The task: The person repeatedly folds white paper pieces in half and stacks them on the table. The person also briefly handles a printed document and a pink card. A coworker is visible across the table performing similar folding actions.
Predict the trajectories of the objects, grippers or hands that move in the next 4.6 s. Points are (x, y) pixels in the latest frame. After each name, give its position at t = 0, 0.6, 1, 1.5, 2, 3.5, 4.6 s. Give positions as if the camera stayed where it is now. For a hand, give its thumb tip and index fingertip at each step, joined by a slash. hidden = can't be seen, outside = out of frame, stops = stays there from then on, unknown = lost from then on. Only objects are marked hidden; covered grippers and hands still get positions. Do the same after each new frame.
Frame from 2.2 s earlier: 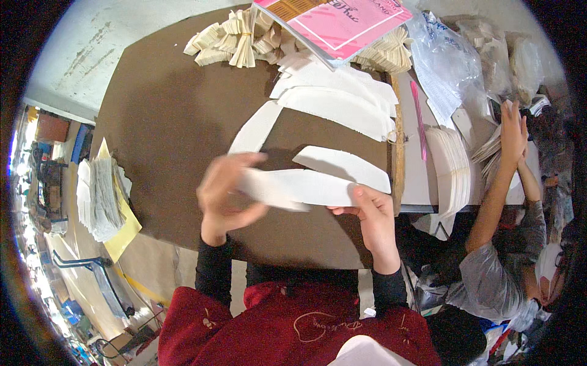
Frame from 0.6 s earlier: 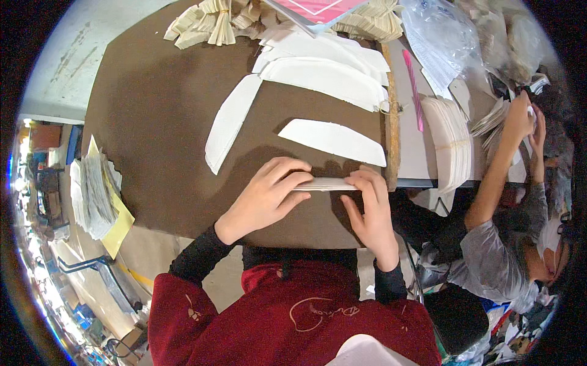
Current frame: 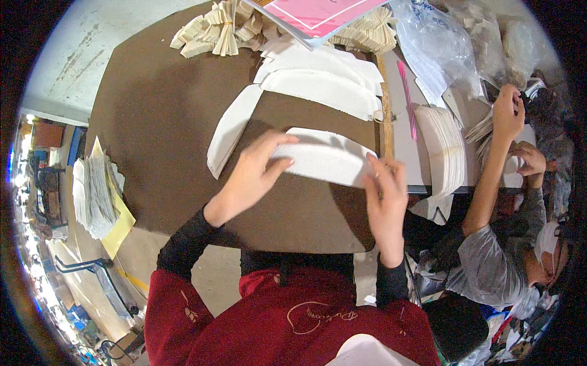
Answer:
stack of curved white paper pieces: (323, 163) (327, 147) stops
stack of curved white paper pieces: (231, 128) (231, 128) (231, 128) (229, 125) (322, 203) (332, 191) (325, 194)
left hand: (289, 163)/(297, 138) (298, 159)/(307, 127) (299, 158)/(313, 127) (241, 139)/(223, 113) (312, 209)/(327, 190) (304, 170)/(317, 171) (314, 184)/(327, 179)
right hand: (369, 180)/(367, 156) (357, 169)/(371, 144) (355, 172)/(368, 144) (362, 185)/(373, 159) (353, 199)/(359, 185) (418, 231)/(415, 238) (330, 184)/(328, 175)

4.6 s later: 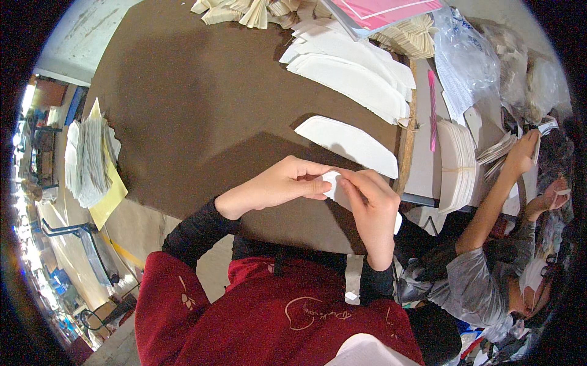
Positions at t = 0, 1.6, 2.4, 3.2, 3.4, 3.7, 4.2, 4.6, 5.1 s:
stack of curved white paper pieces: (350, 198) (356, 193) (336, 191) (351, 142) stops
thick stack of curved white paper pieces: (349, 83) (349, 83) (349, 83) (349, 83) (349, 83) (349, 83) (347, 81) (334, 92) (315, 174)
left hand: (329, 180)/(340, 176) (321, 164)/(328, 165) (305, 184)/(314, 173) (311, 131)/(313, 113) (311, 135)/(316, 107) (318, 150)/(335, 120) (315, 144)/(329, 112) (299, 110)/(298, 70) (279, 124)/(334, 114)
right hand: (345, 182)/(344, 172) (432, 233)/(429, 232) (360, 208)/(371, 181) (387, 161)/(390, 146) (381, 165)/(388, 148) (370, 170)/(385, 146) (380, 118)/(390, 90) (367, 116)/(373, 103) (333, 195)/(348, 169)

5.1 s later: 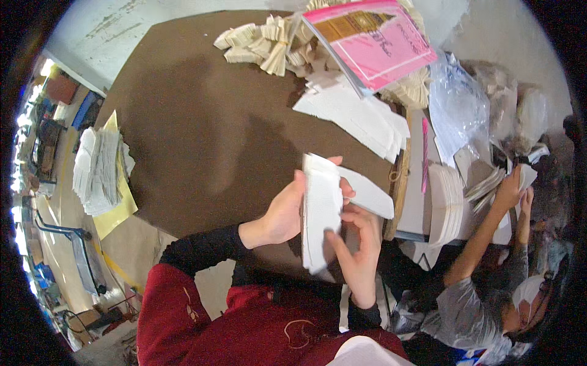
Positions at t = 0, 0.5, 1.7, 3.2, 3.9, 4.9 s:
thick stack of curved white paper pieces: (320, 212) (325, 234) (320, 232) (313, 255) stops
pink notebook: (369, 44) (369, 44) (369, 44) (369, 44) (373, 63) (343, 77)
left hand: (294, 167)/(338, 160) (324, 192)/(353, 193) (322, 187)/(353, 193) (337, 134)/(362, 110) (283, 21)/(292, 18) (244, 99)/(228, 90)
right hand: (334, 231)/(348, 209) (341, 223)/(351, 215) (334, 208)/(342, 199) (375, 194)/(379, 181) (398, 136)/(374, 117) (385, 158)/(391, 142)

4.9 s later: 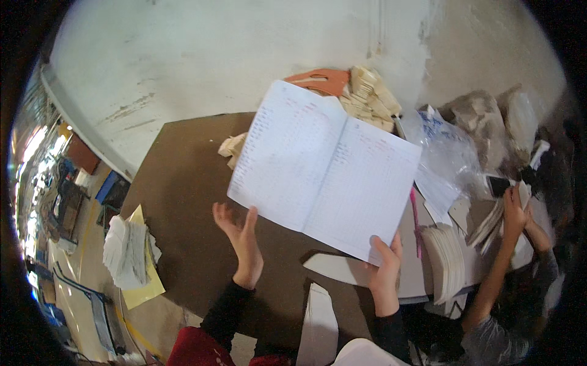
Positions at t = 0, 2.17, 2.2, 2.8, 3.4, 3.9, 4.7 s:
pink notebook: (326, 174) (332, 176) (332, 175) (346, 188) (229, 219) (232, 223) (228, 219)
white sheet with handwritten notes: hidden (366, 194) (366, 194) (419, 196) (427, 231) (425, 231) (453, 263)
left hand: (245, 209)/(233, 199) (277, 212)/(283, 204) (275, 214)/(281, 206) (320, 213)/(330, 208) (204, 233)/(207, 229) (239, 238)/(242, 232) (251, 245)/(256, 241)
right hand: (374, 238)/(381, 221) (374, 234)/(387, 217) (376, 234)/(387, 217) (409, 234)/(407, 225) (427, 273)/(423, 260) (427, 273)/(422, 261) (465, 292)/(464, 286)

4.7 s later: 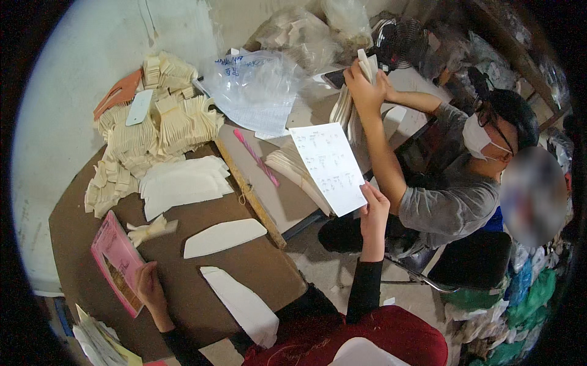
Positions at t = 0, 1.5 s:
white sheet with handwritten notes: (329, 168) (386, 202)
left hand: (152, 271)/(152, 265) (309, 194)/(330, 159)
right hand: (364, 186)/(361, 180) (416, 225)/(414, 219)

